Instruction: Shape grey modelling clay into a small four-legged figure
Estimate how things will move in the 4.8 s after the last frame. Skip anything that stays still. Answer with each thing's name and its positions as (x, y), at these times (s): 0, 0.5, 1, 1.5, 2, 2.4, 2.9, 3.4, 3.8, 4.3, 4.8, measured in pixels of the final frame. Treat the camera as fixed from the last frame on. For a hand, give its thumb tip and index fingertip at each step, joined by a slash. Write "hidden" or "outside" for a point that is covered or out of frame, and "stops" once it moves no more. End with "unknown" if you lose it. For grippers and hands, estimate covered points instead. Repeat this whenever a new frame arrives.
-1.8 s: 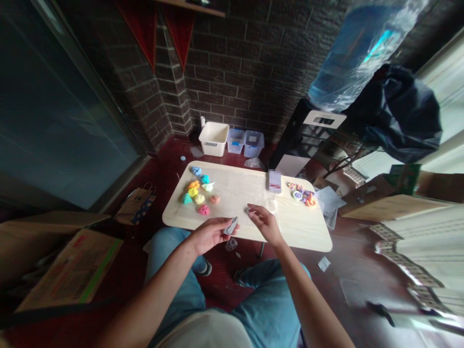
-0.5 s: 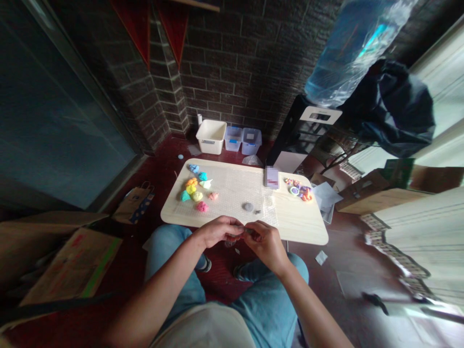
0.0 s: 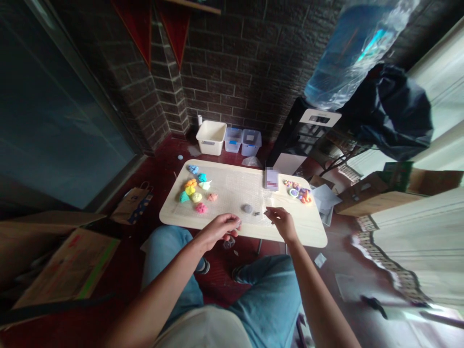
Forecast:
left hand: (244, 220)/(240, 225) (232, 222)/(239, 218) (235, 221)/(238, 220) (238, 229)/(237, 227) (242, 233)/(239, 230) (240, 221)/(235, 220) (238, 219)/(234, 219) (235, 220)/(237, 217) (240, 222)/(242, 220) (242, 229)/(243, 227) (243, 231)/(243, 231)
right hand: (265, 210)/(266, 208) (261, 213)/(263, 209) (238, 232)/(236, 216) (239, 233)/(234, 230) (244, 237)/(239, 239) (273, 210)/(268, 209) (270, 207)/(271, 206) (274, 204)/(275, 203) (240, 229)/(239, 216) (242, 230)/(236, 227) (243, 232)/(243, 236)

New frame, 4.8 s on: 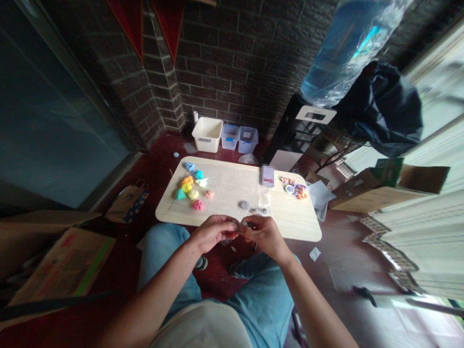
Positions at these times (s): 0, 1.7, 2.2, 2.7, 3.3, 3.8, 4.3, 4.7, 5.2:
grey clay lump: (236, 226) (224, 207) stops
grey clay leg: (242, 227) hidden hidden hidden (234, 226) (230, 222) (227, 219) (216, 215) (224, 222)
left hand: (239, 227)/(239, 227) (236, 212)/(249, 208) (229, 208)/(236, 194) (224, 204)/(240, 194) (224, 198)/(250, 194) (220, 199)/(240, 189) (224, 194)/(244, 187) (210, 191)/(229, 179) (231, 201)/(245, 205)
right hand: (239, 228)/(239, 232) (247, 203)/(241, 192) (251, 205)/(258, 187) (255, 201)/(262, 184) (264, 191)/(256, 173) (252, 200)/(262, 177) (262, 190)/(253, 181) (229, 226)/(227, 224) (233, 227)/(230, 225)

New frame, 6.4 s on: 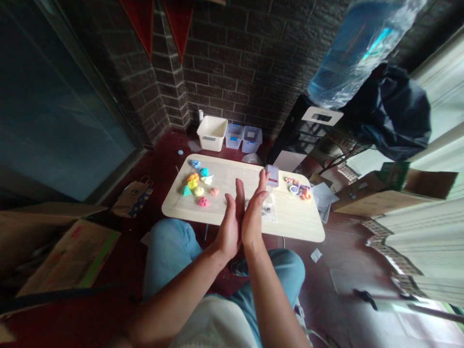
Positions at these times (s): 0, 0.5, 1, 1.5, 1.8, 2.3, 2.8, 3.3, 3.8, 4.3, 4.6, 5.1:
round grey clay body: (249, 202) (249, 202) (249, 202) (249, 202) (249, 202) (249, 202) (249, 202) (249, 202) (247, 200) (243, 192) (241, 198) (242, 201)
grey clay leg: hidden hidden (236, 215) (238, 212) (251, 214) (244, 214) (241, 220) (237, 215) (228, 204) (232, 199) (232, 203) (233, 205)
left hand: (224, 191)/(243, 182) (224, 195)/(244, 184) (233, 189)/(255, 186) (227, 187)/(251, 187) (246, 209)/(255, 210) (246, 215)/(250, 214) (245, 227)/(247, 214) (236, 216)/(236, 212) (228, 206)/(229, 201) (236, 201)/(238, 195) (235, 205)/(237, 200) (236, 207)/(239, 202)
right hand: (259, 198)/(262, 175) (265, 200)/(276, 177) (285, 193)/(270, 180) (244, 219)/(240, 217) (255, 221)/(245, 215) (246, 225)/(249, 217) (246, 227)/(245, 222) (255, 205)/(254, 199) (244, 202)/(245, 197) (252, 204)/(249, 196) (248, 209)/(247, 198) (247, 212)/(245, 199)

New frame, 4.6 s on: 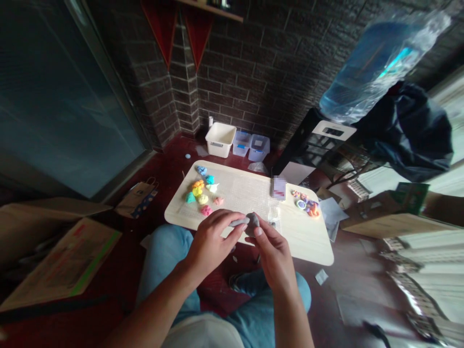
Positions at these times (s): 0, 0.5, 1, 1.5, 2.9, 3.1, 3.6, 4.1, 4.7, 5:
round grey clay body: (252, 222) (253, 227) (254, 227) (255, 229) (257, 235) (257, 236) (259, 239) (269, 240) (265, 238) (261, 217)
grey clay leg: (239, 221) (240, 224) (243, 225) (245, 226) (254, 231) (254, 232) (256, 235) (254, 234) (251, 230) (257, 207)
left hand: (242, 224)/(245, 219) (244, 226)/(247, 221) (246, 229)/(250, 224) (246, 231)/(252, 225) (244, 229)/(245, 227) (244, 228)/(246, 228) (247, 234)/(248, 230) (235, 228)/(246, 222) (235, 225)/(247, 216) (236, 217)/(242, 219)
right hand: (256, 228)/(255, 216) (255, 232)/(253, 216) (253, 233)/(252, 215) (252, 241)/(252, 215) (260, 230)/(255, 226) (260, 231)/(254, 227) (261, 232)/(257, 231) (271, 233)/(264, 235) (270, 231)/(261, 233) (261, 221)/(265, 218)

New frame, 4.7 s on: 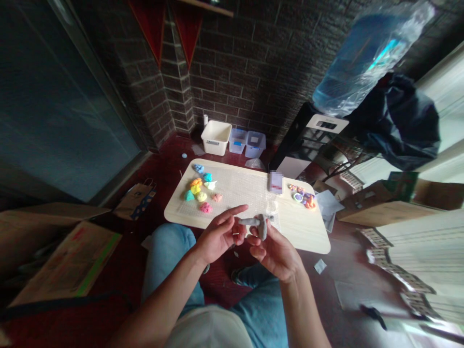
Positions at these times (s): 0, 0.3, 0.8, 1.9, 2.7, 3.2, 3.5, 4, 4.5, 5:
round grey clay body: (262, 227) (258, 210) (256, 212) (246, 198) stops
grey clay leg: (249, 221) (255, 200) (249, 203) (246, 194) stops
grey clay leg: hidden hidden hidden (272, 212) hidden hidden hidden (244, 232) (244, 233) (243, 235)
left hand: (234, 217)/(245, 209) (234, 210)/(240, 212) (247, 211)/(247, 207) (246, 186)/(244, 187) (253, 213)/(263, 210) (240, 213)/(257, 201) (241, 218)/(259, 206) (237, 203)/(262, 201) (232, 204)/(257, 196) (234, 203)/(262, 200)
right hand: (266, 221)/(258, 223) (259, 213)/(263, 210) (255, 218)/(248, 212) (273, 209)/(273, 208) (273, 202)/(263, 193) (277, 218)/(285, 196) (282, 221)/(291, 200) (290, 213)/(279, 192) (271, 208)/(269, 183) (294, 202)/(279, 186)

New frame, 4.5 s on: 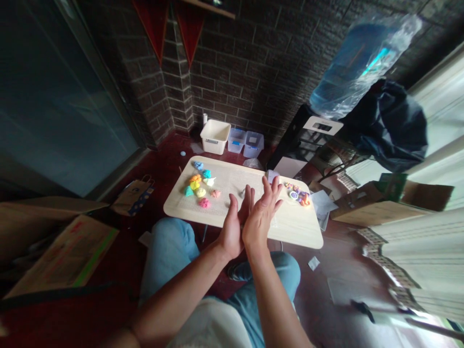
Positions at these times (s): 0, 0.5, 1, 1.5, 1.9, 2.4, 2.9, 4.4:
round grey clay body: (242, 194) (242, 194) (242, 194) (242, 194) (245, 194) (263, 208) (258, 214) (257, 214)
grey clay leg: (244, 190) (244, 190) (244, 190) (244, 190) (244, 192) (259, 199) (252, 205) (252, 206)
grey clay leg: (242, 222) (241, 224) (231, 220) (282, 207) (288, 204) (289, 200) (276, 205) (271, 207)
left hand: (231, 195)/(255, 188) (233, 194)/(259, 192) (226, 186)/(248, 186) (244, 192)/(242, 191) (249, 192)/(246, 189) (263, 208)/(263, 203) (260, 214)/(258, 205) (260, 216)/(255, 206)
right hand: (267, 197)/(266, 176) (288, 193)/(275, 179) (234, 223)/(232, 219) (282, 208)/(280, 211) (289, 205)/(287, 209) (287, 202)/(288, 204) (274, 208)/(274, 208) (267, 210)/(267, 210)

